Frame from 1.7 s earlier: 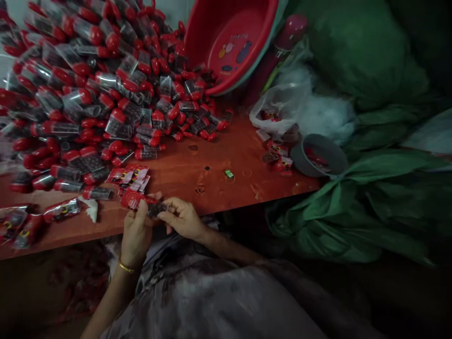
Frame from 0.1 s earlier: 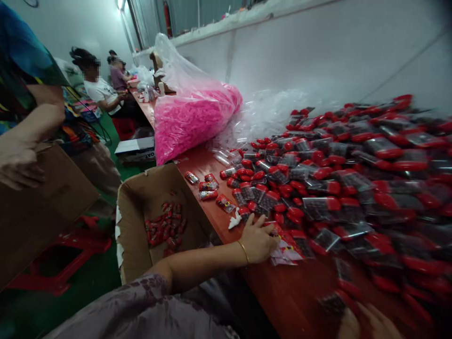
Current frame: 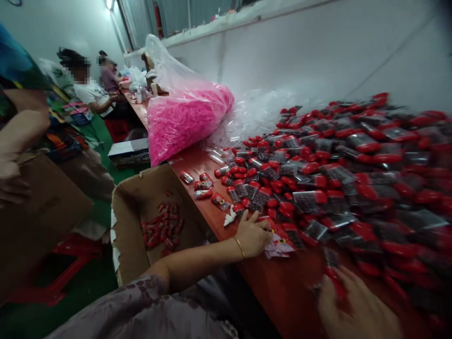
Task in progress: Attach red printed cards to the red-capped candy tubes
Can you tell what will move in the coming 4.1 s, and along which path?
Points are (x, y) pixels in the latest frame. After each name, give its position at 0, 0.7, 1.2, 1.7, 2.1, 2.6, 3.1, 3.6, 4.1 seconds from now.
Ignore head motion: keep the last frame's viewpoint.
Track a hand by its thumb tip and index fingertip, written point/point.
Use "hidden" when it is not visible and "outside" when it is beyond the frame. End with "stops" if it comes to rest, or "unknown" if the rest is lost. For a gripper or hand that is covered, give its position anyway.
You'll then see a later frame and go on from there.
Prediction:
red-capped candy tube: (338, 287) hidden hidden (350, 295) (350, 295) (350, 295) (330, 290) (317, 303) (316, 298)
red printed card: hidden hidden hidden (291, 249) (287, 253) (289, 259) (289, 260) (293, 265) (288, 262)
left hand: (269, 239)/(267, 240) (274, 242)/(275, 236) (279, 237)/(284, 237) unknown
right hand: (324, 280)/(331, 265) (290, 269)/(291, 257) (304, 263)/(292, 253) (309, 264)/(293, 266) (299, 270)/(286, 272) (304, 273)/(291, 283) (326, 299)/(333, 290) (309, 307)/(302, 310) (304, 298)/(294, 294)

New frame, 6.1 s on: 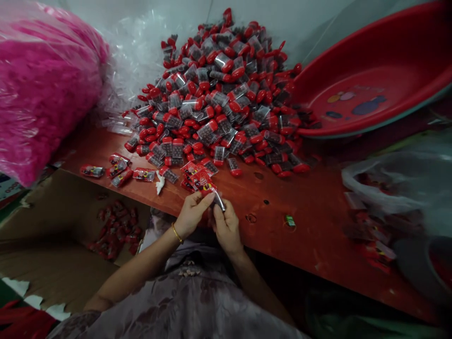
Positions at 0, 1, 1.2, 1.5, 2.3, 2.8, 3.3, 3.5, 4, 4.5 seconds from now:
red-capped candy tube: (217, 200) (228, 203) (228, 202) (225, 206) (237, 190) (239, 188) (236, 189) (237, 195) (233, 208) (244, 213)
red printed card: (206, 187) (217, 188) (217, 187) (214, 189) (208, 198) (205, 200) (204, 197) (205, 197) (209, 194) (218, 200)
left hand: (215, 194)/(218, 196) (232, 196)/(229, 198) (222, 191)/(222, 200) (212, 180)/(209, 192) (214, 207)/(209, 178) (212, 205)/(211, 200) (202, 192)/(200, 196) (202, 193)/(198, 196) (210, 197)/(207, 197) (214, 198)/(213, 199)
right hand: (216, 207)/(211, 204) (224, 208)/(220, 208) (226, 207)/(220, 208) (223, 213)/(219, 212) (227, 198)/(230, 184) (216, 203)/(214, 205) (243, 191)/(227, 184) (245, 198)/(238, 191) (238, 215)/(233, 212) (248, 220)/(241, 218)

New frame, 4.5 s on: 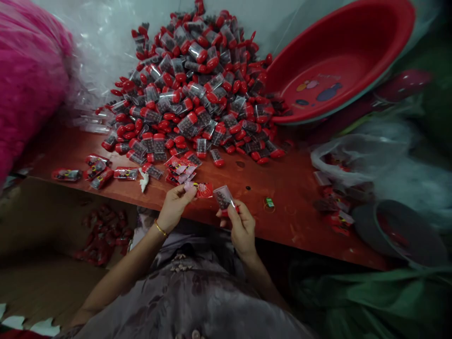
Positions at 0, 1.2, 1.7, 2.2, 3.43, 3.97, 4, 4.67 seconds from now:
red-capped candy tube: (225, 200) (228, 202) (227, 203) (221, 206) (176, 206) hidden hidden hidden
red printed card: (201, 190) (201, 190) (201, 192) (203, 194) (171, 203) hidden hidden hidden
left hand: (196, 189)/(197, 190) (197, 187)/(197, 192) (199, 189)/(194, 198) (201, 192)/(196, 197) (183, 212)/(183, 212) unknown
right hand: (230, 206)/(224, 205) (231, 209)/(226, 207) (230, 210)/(226, 207) (222, 211)/(219, 210) (188, 204)/(189, 193) (207, 177)/(208, 171) (203, 176)/(204, 170) (187, 172)/(184, 170)

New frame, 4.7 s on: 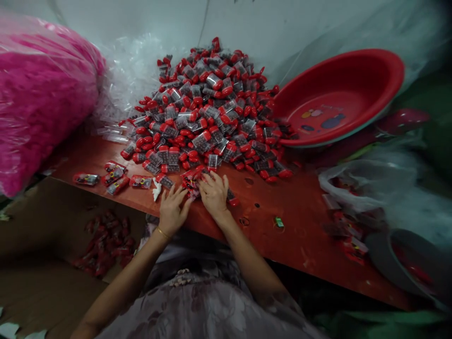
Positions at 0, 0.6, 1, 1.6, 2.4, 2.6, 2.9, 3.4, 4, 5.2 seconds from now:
red-capped candy tube: (232, 198) (232, 198) (232, 198) (232, 198) (232, 198) (230, 196) (230, 204) (235, 201) (235, 201) (226, 216)
red printed card: hidden (201, 194) (222, 185) (247, 186) (209, 196) (205, 198) (205, 200) (215, 199) (208, 199) (208, 201)
left hand: (190, 200)/(189, 190) (204, 193)/(205, 196) (207, 192)/(205, 197) (214, 168)/(206, 166) (215, 197)/(212, 198) (209, 194)/(207, 194) (210, 196)/(209, 197) (218, 198)/(216, 205) (213, 196)/(209, 199) (217, 201)/(214, 203)
right hand: (199, 184)/(196, 182) (208, 195)/(205, 208) (224, 191)/(218, 202) (250, 191)/(239, 199) (216, 204)/(210, 215) (229, 197)/(220, 191) (238, 200)/(226, 194) (223, 208)/(220, 207) (221, 200)/(218, 202) (219, 224)/(221, 208)

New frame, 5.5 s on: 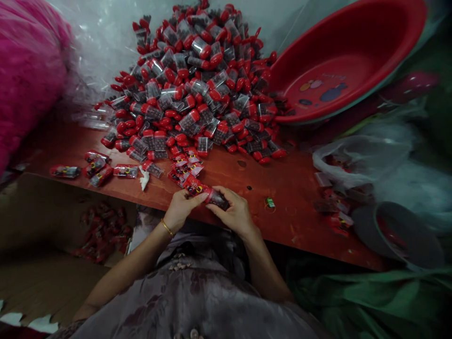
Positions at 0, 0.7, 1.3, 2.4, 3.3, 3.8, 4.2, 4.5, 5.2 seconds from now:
red-capped candy tube: (215, 198) (211, 193) (213, 192) (150, 201) hidden hidden hidden hidden hidden
red printed card: (196, 187) (192, 183) (197, 180) (146, 197) hidden hidden hidden hidden hidden
red-capped candy tube: hidden hidden hidden hidden hidden (242, 152) (236, 183) (217, 193) (213, 202)
left hand: (209, 195)/(207, 192) (208, 189)/(205, 186) (211, 188)/(210, 188) (155, 198)/(161, 202) (146, 182)/(147, 186) (147, 190)/(145, 179) (223, 194)/(220, 176) (230, 198)/(224, 200) (219, 207)/(222, 206)
right hand: (209, 204)/(210, 189) (206, 198)/(208, 183) (208, 194)/(209, 189) (194, 199)/(194, 203) (241, 159)/(249, 147) (238, 152)/(240, 151) (232, 181)/(231, 187) (225, 181)/(217, 184) (215, 190)/(204, 182)

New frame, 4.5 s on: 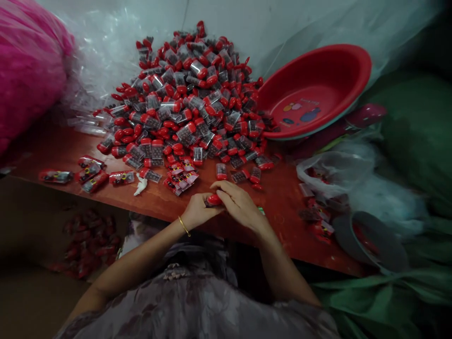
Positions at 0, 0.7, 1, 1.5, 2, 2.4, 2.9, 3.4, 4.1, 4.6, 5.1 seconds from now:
red-capped candy tube: (212, 201) (207, 210) (211, 202) (218, 199) (218, 198) (219, 200) (220, 199) (221, 199) (221, 202) (224, 201) (220, 209)
red printed card: hidden hidden hidden hidden hidden hidden (197, 178) (195, 193) (200, 192) (199, 197) (200, 199)
left hand: (224, 206)/(218, 208) (212, 215)/(216, 214) (214, 210)/(217, 208) (145, 187)/(138, 186) (169, 173)/(167, 170) (178, 170)/(177, 174) (196, 189)/(199, 183) (201, 194)/(198, 200) (199, 188)/(194, 194) stops
right hand: (219, 190)/(212, 192) (209, 198)/(199, 191) (208, 203)/(207, 193) (216, 195)/(219, 189) (216, 195)/(217, 189) (216, 194)/(217, 189) (203, 188)/(197, 190) (202, 195)/(200, 208) (216, 202)/(227, 200) (224, 206)/(227, 199) (220, 217)/(222, 201)

